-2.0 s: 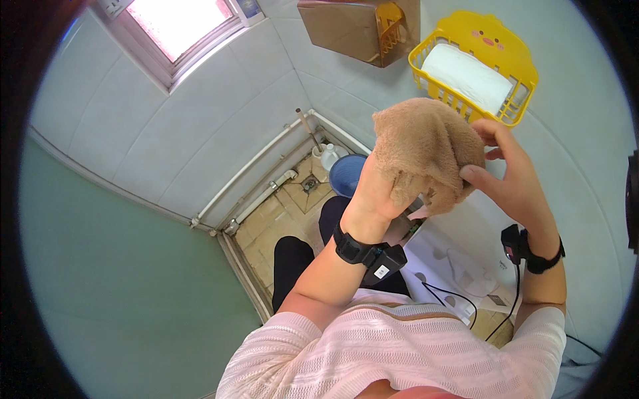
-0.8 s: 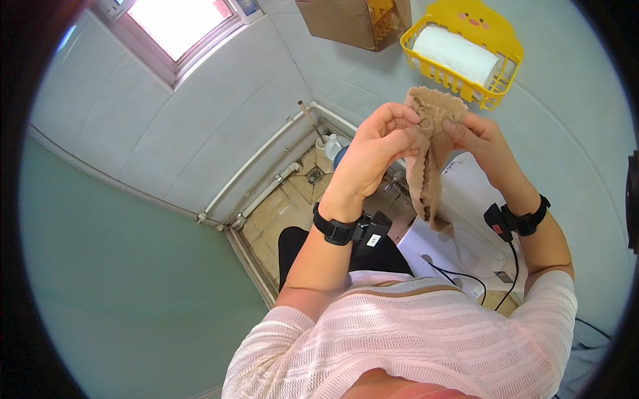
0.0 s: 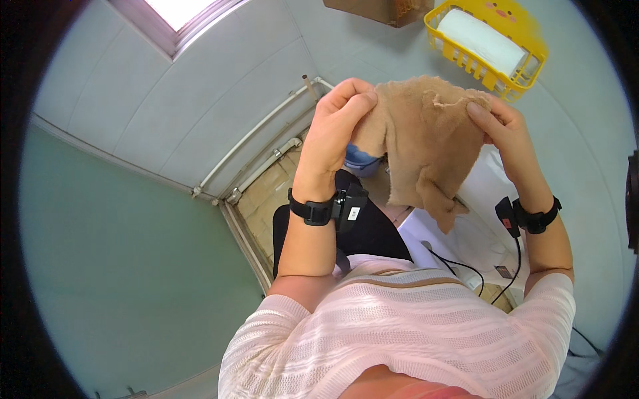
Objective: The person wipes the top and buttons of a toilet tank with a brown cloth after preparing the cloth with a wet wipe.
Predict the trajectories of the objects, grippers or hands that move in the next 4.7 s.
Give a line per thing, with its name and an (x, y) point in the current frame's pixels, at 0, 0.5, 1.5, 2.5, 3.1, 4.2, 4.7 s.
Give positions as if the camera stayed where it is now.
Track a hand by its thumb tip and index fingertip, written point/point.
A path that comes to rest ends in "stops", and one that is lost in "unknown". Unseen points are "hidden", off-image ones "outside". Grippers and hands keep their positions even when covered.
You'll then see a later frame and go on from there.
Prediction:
left hand: (374, 99)/(380, 102) (412, 111)/(412, 97) (408, 103)/(412, 102) (407, 106)/(410, 79) (409, 118)/(415, 118) (418, 114)/(409, 88) (414, 108)/(411, 93)
right hand: (473, 102)/(460, 100) (463, 114)/(453, 115) (465, 102)/(451, 106) (457, 123)/(446, 117) (470, 98)/(455, 94) (452, 145)/(444, 120) (465, 101)/(456, 106)

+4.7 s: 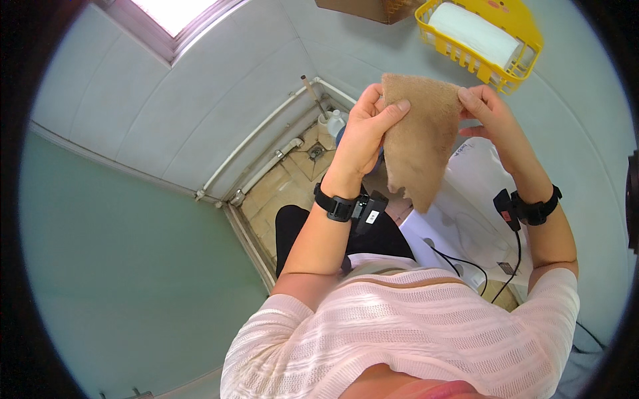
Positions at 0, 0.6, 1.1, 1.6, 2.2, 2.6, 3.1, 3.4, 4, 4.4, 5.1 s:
brown cloth: (421, 135) (420, 128) (416, 123) (424, 133) (430, 131) (437, 135) (409, 118) (420, 121) (441, 125) (415, 122) (548, 60)
left hand: (409, 104)/(406, 90) (399, 103)/(399, 87) (392, 92)/(402, 84) (409, 106)/(400, 87) (406, 117)/(399, 102) (421, 120)/(423, 104) (391, 92)/(369, 69) (396, 91)/(395, 79) (410, 107)/(402, 96) (400, 94)/(413, 93) (462, 55)/(467, 69)
right hand: (459, 95)/(452, 101) (472, 88)/(465, 96) (450, 113)/(436, 105) (450, 115)/(450, 86) (459, 125)/(455, 108) (467, 87)/(457, 87) (457, 127)/(459, 91) (447, 135)/(445, 81) (460, 102)/(459, 102) (439, 157)/(435, 97) (561, 75)/(565, 50)

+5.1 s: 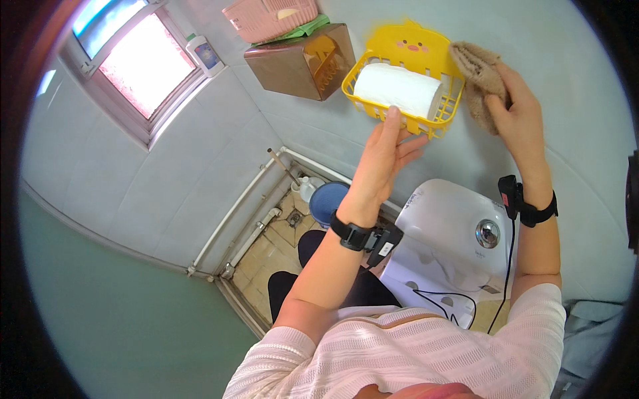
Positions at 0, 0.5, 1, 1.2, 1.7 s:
brown cloth: (479, 82) (488, 109) (482, 121) (467, 117) (442, 141)
right hand: (494, 92)/(494, 61) (497, 112)/(489, 88) (489, 126)/(477, 100) (485, 119)/(477, 92) (468, 159)/(452, 131)

